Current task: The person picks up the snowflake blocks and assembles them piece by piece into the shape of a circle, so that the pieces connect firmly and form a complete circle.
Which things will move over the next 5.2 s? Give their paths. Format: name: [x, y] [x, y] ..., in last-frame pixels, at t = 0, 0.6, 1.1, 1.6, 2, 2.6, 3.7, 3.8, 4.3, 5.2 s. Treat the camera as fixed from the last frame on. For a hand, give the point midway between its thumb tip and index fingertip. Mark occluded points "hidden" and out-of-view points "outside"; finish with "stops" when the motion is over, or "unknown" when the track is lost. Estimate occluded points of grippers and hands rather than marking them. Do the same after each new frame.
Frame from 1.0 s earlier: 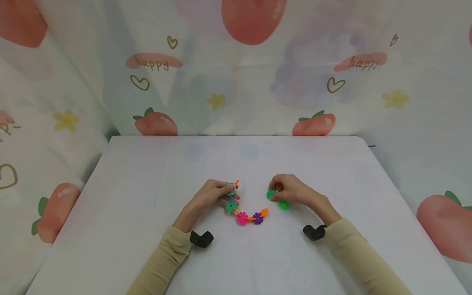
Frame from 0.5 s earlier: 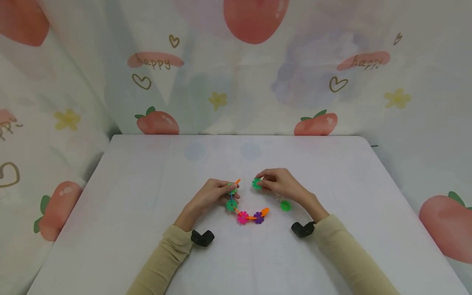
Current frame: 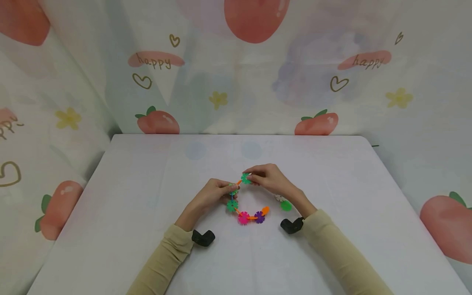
multicolored snowflake block chain: [240, 213] [240, 215] [247, 217] stops
teal snowflake block: [246, 179] [244, 182] [242, 186] [240, 187] [238, 185] [239, 188] [239, 188] [239, 188] [237, 187] [235, 194]
white snowflake block: [280, 197] [280, 197] [280, 197] [280, 197] [280, 197] [280, 195] [247, 185] [247, 186] [244, 185] hidden
right hand: [255, 176] [251, 180] [247, 180] [257, 181] [278, 187] [287, 195] [259, 185] [258, 185] [256, 185] [267, 184]

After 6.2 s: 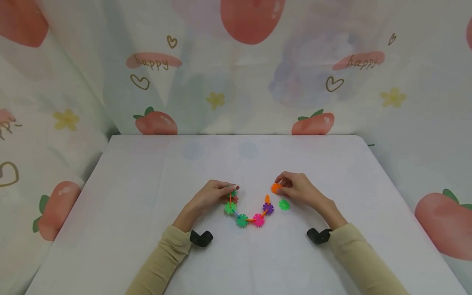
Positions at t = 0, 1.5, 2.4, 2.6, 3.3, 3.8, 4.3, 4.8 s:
teal snowflake block: [233, 193] [234, 196] [229, 203] stops
white snowflake block: hidden [238, 187] [232, 194] stops
orange snowflake block: [276, 188] [242, 182] [235, 187] stops
pink snowflake block: hidden hidden hidden hidden [289, 193] [279, 187] [261, 182] [245, 183]
right hand: [285, 187] [249, 179] [265, 184] [276, 186] [296, 194] [288, 188] [270, 182] [254, 183]

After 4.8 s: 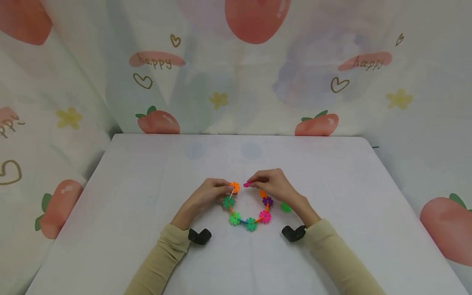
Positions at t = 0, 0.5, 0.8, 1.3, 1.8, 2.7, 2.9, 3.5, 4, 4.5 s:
teal snowflake block: [229, 202] [230, 205] [228, 205] [230, 207] [227, 209] [227, 210] [228, 210] [227, 211] stops
white snowflake block: [232, 194] [232, 196] [231, 196] [231, 199] [228, 200] [228, 201] [229, 201] [228, 202] stops
orange snowflake block: [235, 188] [235, 189] [234, 189] [233, 192] [231, 194] [231, 196] [232, 195] [231, 196] [232, 197] [232, 200]
pink snowflake block: [248, 184] [241, 185] [240, 185] [238, 186] [236, 187] [236, 187] [237, 188] [236, 189] [238, 190] [238, 194]
light green snowflake block: [286, 207] [286, 207] [286, 207] [286, 207] [286, 207] [282, 199] [277, 191] [254, 184] [245, 186] [243, 189]
right hand: [257, 185] [252, 185] [250, 185] [254, 181] [285, 191] [291, 198] [286, 191] [264, 182] [253, 185] [249, 183]

